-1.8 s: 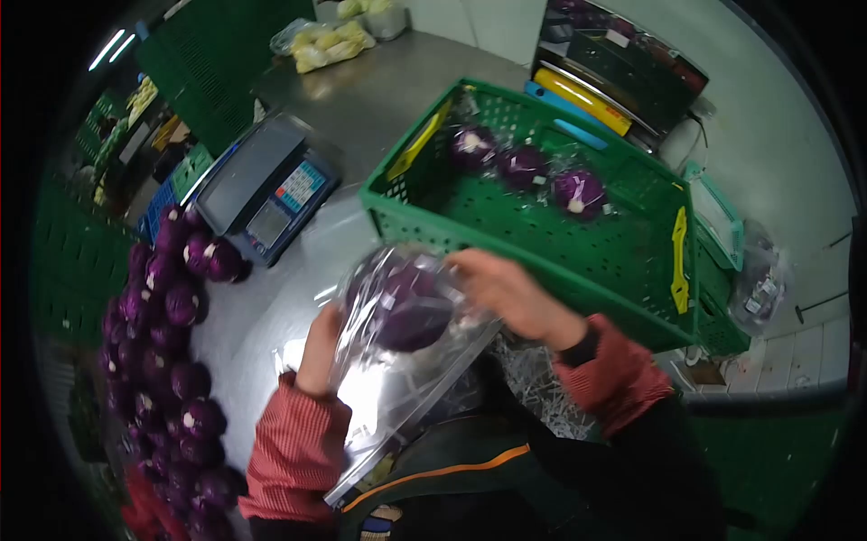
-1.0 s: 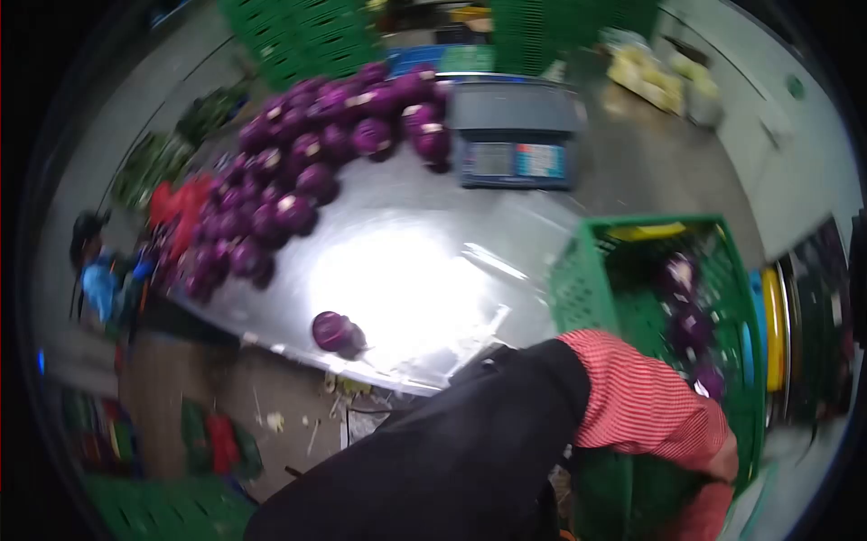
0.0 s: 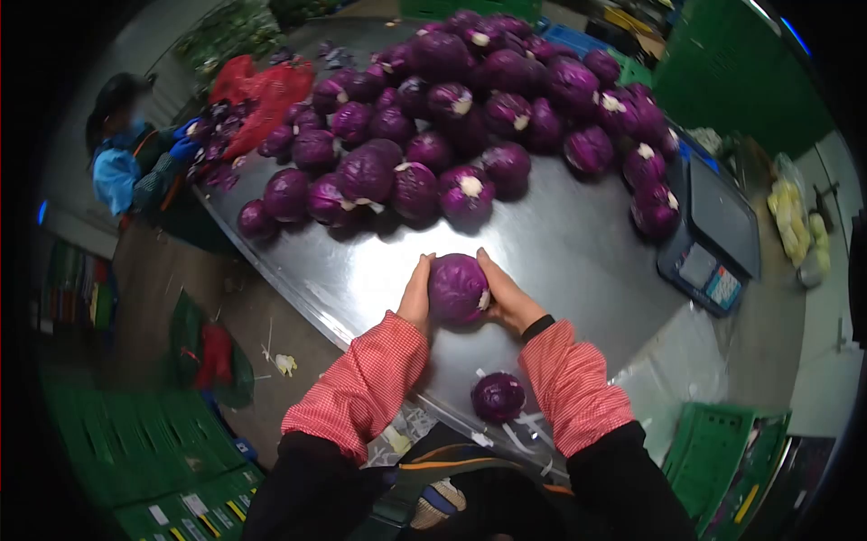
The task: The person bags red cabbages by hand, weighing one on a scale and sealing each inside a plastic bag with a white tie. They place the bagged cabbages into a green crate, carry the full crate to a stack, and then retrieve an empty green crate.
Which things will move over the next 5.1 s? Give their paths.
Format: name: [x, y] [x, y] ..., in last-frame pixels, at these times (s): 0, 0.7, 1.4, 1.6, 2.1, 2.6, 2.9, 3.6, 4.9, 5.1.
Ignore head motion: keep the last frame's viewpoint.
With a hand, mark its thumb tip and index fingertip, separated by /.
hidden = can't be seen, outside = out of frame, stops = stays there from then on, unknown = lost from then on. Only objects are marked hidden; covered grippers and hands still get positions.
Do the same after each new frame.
red cabbage: [458, 288] [611, 506] [613, 458] [612, 425] [594, 405] [571, 418] [571, 418] [571, 418] [561, 427] [569, 417]
clear plastic bag: hidden [625, 417] [611, 395] [620, 414] [604, 405] [575, 445] [566, 451] [567, 462] [555, 463] [578, 435]
white sealing strip: hidden hidden hidden hidden hidden [557, 520] [554, 523] [520, 530] hidden hidden
left hand: [415, 254]/[436, 254] [600, 438]/[608, 428] [606, 428]/[607, 425] [616, 441]/[617, 436] [601, 387]/[602, 386] [523, 437]/[526, 453] [523, 467]/[523, 477] [524, 500]/[519, 509] [511, 495]/[510, 488] [519, 443]/[520, 442]
right hand: [481, 250]/[461, 262] [649, 514]/[641, 495] [660, 465]/[645, 451] [640, 442]/[644, 431] [635, 436]/[631, 439] [603, 502]/[598, 505] [597, 506]/[592, 504] [530, 540]/[537, 536] [592, 502]/[595, 500] [662, 437]/[657, 437]

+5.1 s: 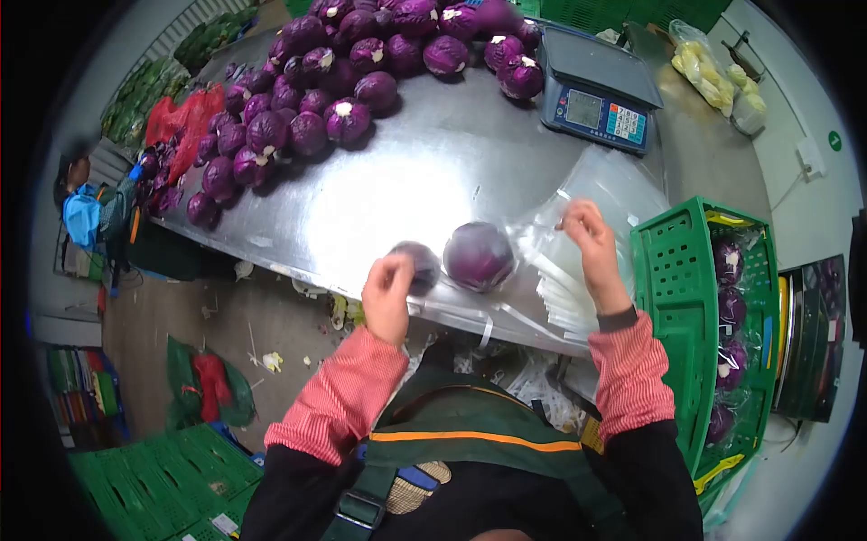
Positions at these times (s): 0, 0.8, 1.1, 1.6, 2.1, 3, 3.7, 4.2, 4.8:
red cabbage: [478, 256] [472, 248] [510, 235] [732, 272] hidden hidden [710, 254] [710, 254] hidden
red cabbage: [348, 122] [348, 122] [348, 122] [348, 122] [348, 122] [432, 146] [601, 346] [560, 281] [506, 234]
clear plastic bag: [481, 257] [475, 246] [517, 236] [738, 271] hidden hidden [711, 252] [711, 252] hidden
clear plastic bag: hidden hidden hidden hidden hidden hidden [580, 259] [556, 201] [518, 195]
left hand: [407, 266]/[411, 267] [450, 212]/[442, 209] [492, 207]/[498, 197] [757, 221]/[734, 248] [755, 268]/[756, 249] [401, 123]/[409, 125] [575, 252]/[575, 249] [550, 245]/[548, 250] [487, 205]/[486, 210]
right hand: [567, 221]/[564, 227] [520, 241]/[519, 252] [578, 231]/[579, 231] [768, 299]/[737, 290] [716, 284]/[715, 293] [454, 114]/[434, 135] [640, 348]/[610, 328] [575, 269]/[584, 264] [535, 222]/[561, 220]

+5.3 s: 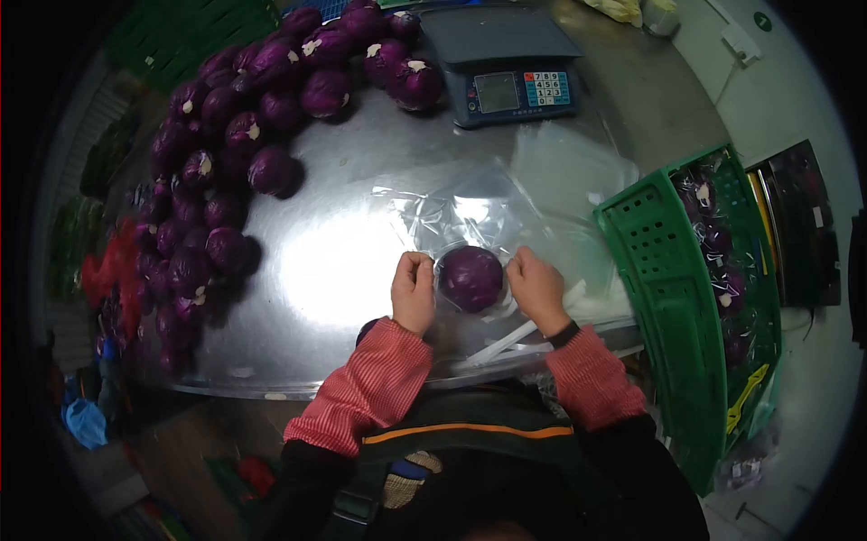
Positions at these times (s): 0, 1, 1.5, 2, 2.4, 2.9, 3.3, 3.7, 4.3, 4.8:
red cabbage: [470, 279] [459, 292] [459, 292] [459, 292] [459, 292] [459, 292] [459, 292] [461, 302] [476, 278] [467, 300]
clear plastic bag: [461, 237] [484, 303] [483, 329] [477, 332] [482, 336] [485, 318] [478, 311] [477, 304] [474, 256] [476, 277]
white sealing strip: hidden [516, 400] [497, 406] [465, 417] [471, 421] hidden hidden hidden hidden hidden
left hand: [428, 262]/[430, 265] [434, 380]/[459, 394] [448, 388]/[454, 401] [443, 387]/[451, 395] [448, 388]/[455, 400] [421, 393]/[429, 399] [443, 395]/[438, 391] [387, 376]/[382, 373] [390, 282]/[393, 300] [438, 287]/[432, 274]
right hand: [513, 261]/[519, 263] [547, 378]/[557, 379] [534, 405]/[541, 390] [480, 439]/[484, 432] [484, 430]/[488, 426] [629, 401]/[636, 392] [511, 352]/[500, 346] [547, 327]/[553, 326] [537, 271]/[537, 282] [516, 291]/[518, 297]

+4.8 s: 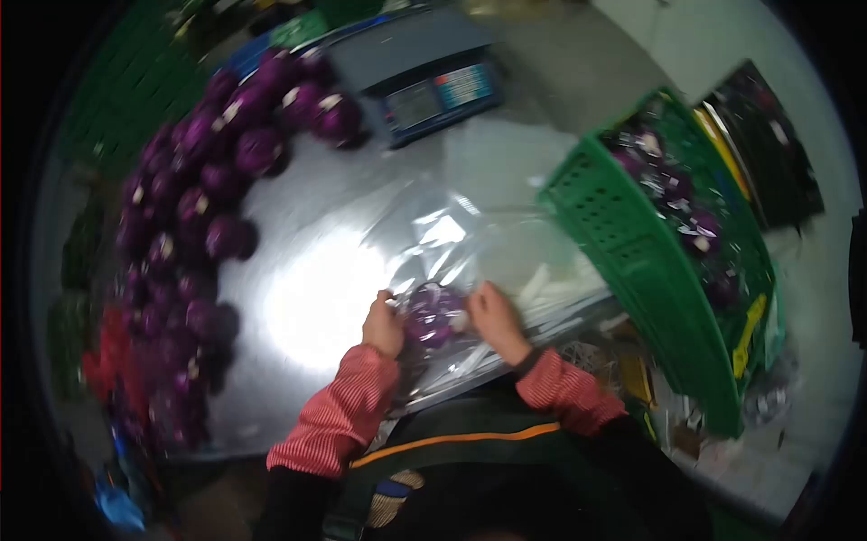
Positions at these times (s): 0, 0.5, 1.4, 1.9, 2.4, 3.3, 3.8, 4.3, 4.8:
red cabbage: [435, 314] [643, 220] hidden hidden hidden hidden hidden hidden hidden
red cabbage: hidden hidden [156, 381] [199, 362] [245, 287] [373, 47] [385, 55] [544, 289] [470, 298]
clear plastic bag: [433, 291] [693, 230] hidden hidden hidden hidden hidden hidden hidden
clear plastic bag: hidden hidden hidden hidden hidden [398, 230] [410, 242] [433, 262] [450, 268]
left hand: [400, 310]/[392, 299] [615, 196]/[602, 205] [329, 198]/[282, 186] [203, 371]/[200, 382] [252, 318]/[231, 297] [342, 250]/[346, 245] [443, 301]/[440, 290] [483, 311]/[481, 304] [464, 315]/[465, 311]
right hand: [475, 295]/[479, 299] [720, 255]/[702, 235] [665, 146]/[679, 156] [274, 319]/[277, 304] [258, 256]/[268, 258] [367, 25]/[406, 24] [405, 31]/[397, 43] [568, 277]/[544, 266] [489, 310]/[500, 283]

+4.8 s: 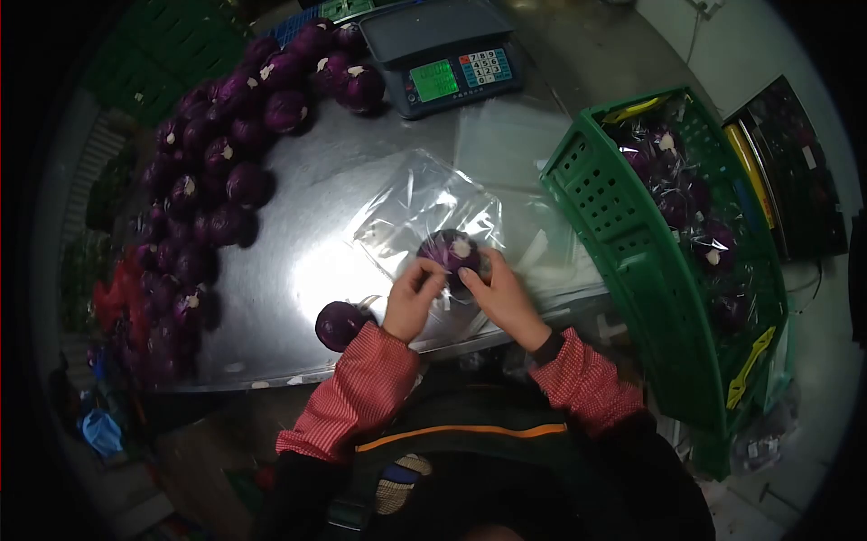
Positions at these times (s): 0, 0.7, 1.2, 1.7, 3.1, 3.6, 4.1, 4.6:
red cabbage: [448, 261] [434, 257] [419, 247] [413, 260] [413, 260] [413, 260] [413, 260] [412, 239]
clear plastic bag: [431, 227] [441, 240] [426, 244] [423, 267] [419, 290] [417, 287] [420, 274] [399, 241]
white sealing strip: hidden hidden hidden [460, 361] [580, 354] hidden hidden hidden
left hand: [438, 275]/[439, 273] [395, 244]/[396, 247] [373, 242]/[376, 242] [373, 327]/[399, 342] [383, 355]/[389, 368] [371, 357]/[377, 369] [393, 356]/[386, 352] [305, 223]/[317, 231]
right hand: [464, 276]/[484, 254] [529, 261]/[543, 259] [443, 255]/[462, 260] [490, 316]/[500, 327] [647, 391]/[653, 392] [630, 404]/[631, 402] [483, 324]/[479, 313] [470, 182]/[471, 194]

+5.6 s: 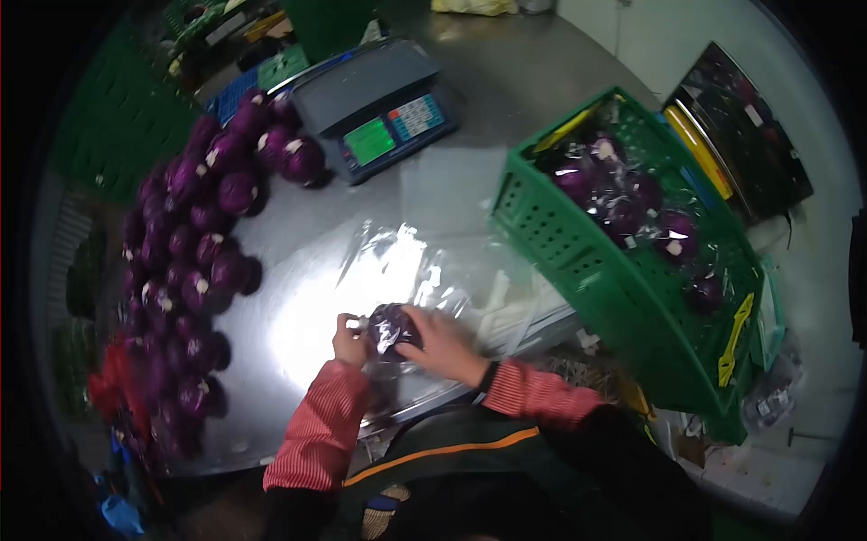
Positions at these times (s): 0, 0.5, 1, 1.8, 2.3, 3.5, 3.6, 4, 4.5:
red cabbage: [393, 331] [622, 243] hidden hidden hidden hidden hidden hidden hidden
red cabbage: [233, 272] [233, 272] [233, 272] [245, 274] [339, 251] [517, 350] [512, 352] [469, 331] [401, 329]
clear plastic bag: [397, 311] [657, 239] hidden hidden hidden hidden hidden hidden hidden
clear plastic bag: hidden hidden hidden [359, 334] [354, 335] [385, 297] [387, 297] [395, 290] [374, 295]
left hand: [363, 335]/[356, 323] [616, 168]/[619, 217] [709, 274]/[704, 265] [221, 285]/[208, 286] [270, 291]/[283, 282] [453, 344]/[437, 330] [449, 334]/[433, 329] [430, 326]/[431, 325] [375, 342]/[380, 345]
right hand: [404, 344]/[409, 309] [694, 240]/[676, 227] [673, 265]/[661, 263] [250, 266]/[271, 250] [332, 224]/[326, 237] [544, 333]/[516, 330] [539, 334]/[511, 329] [488, 311]/[472, 304] [436, 302]/[450, 283]

